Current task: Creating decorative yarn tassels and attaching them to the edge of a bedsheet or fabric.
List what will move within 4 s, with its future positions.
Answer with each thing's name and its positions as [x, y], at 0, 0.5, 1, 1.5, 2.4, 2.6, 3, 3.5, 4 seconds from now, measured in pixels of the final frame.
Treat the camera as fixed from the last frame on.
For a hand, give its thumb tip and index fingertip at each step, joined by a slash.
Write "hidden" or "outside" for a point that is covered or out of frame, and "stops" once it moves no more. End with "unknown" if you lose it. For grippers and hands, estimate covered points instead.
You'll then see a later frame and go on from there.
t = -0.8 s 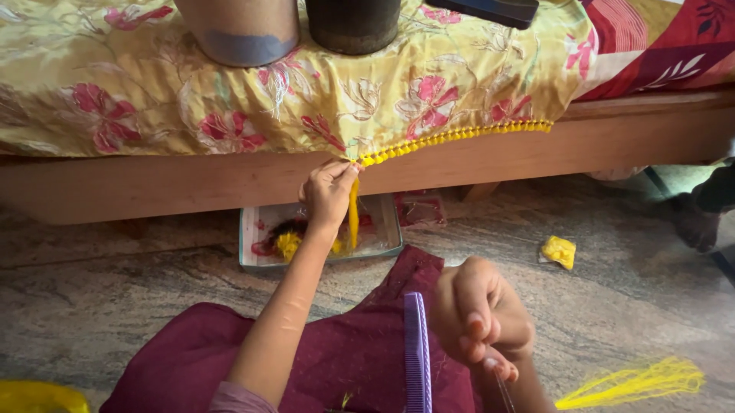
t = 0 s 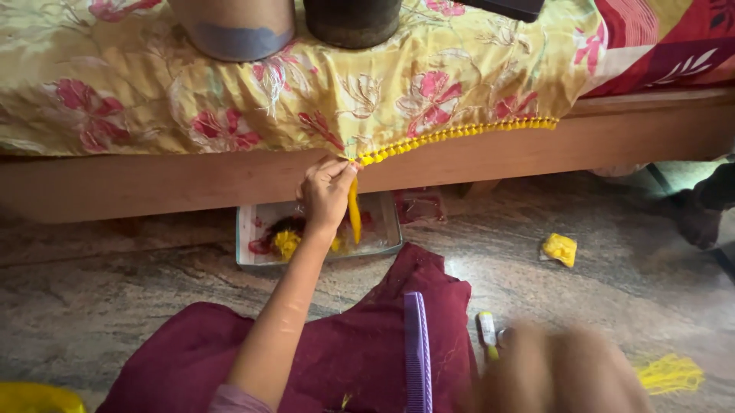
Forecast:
yellow yarn tassel bundle: [354, 206] [362, 216] [359, 211] [359, 222] [367, 199] [366, 206] [365, 209] [363, 213] [362, 216]
left hand: [354, 166]/[356, 165] [361, 177]/[369, 177] [359, 171]/[366, 173] [363, 160]/[364, 160] [365, 163]/[369, 161] [364, 165]/[369, 162] [364, 165]/[363, 165] stops
right hand: [460, 261]/[456, 255] [369, 170]/[367, 172] [370, 165]/[368, 165] [341, 132]/[345, 136] [374, 168]/[368, 159] [374, 168]/[371, 158] [374, 158]/[365, 155] [362, 148]/[356, 143] [388, 171]/[378, 166]

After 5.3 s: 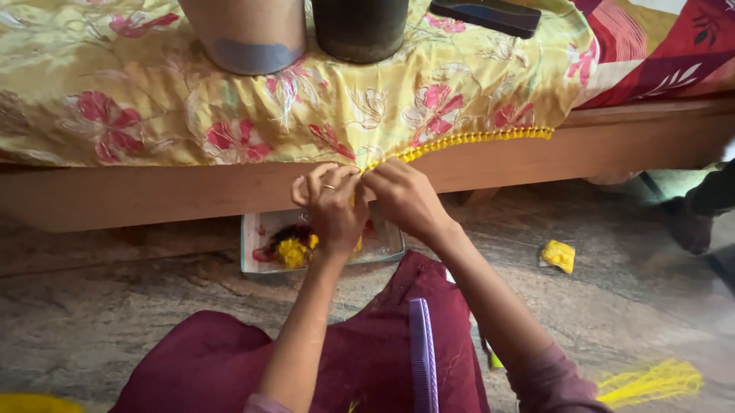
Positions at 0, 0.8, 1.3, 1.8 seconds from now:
yellow yarn tassel bundle: [358, 224] [368, 215] [366, 214] [374, 218]
left hand: [363, 177]/[358, 177] [369, 178]/[364, 177] [364, 173]/[368, 162] [372, 174]/[368, 170]
right hand: [371, 193]/[366, 183] [379, 173]/[372, 170] [380, 167]/[377, 171] [384, 172]/[386, 170]

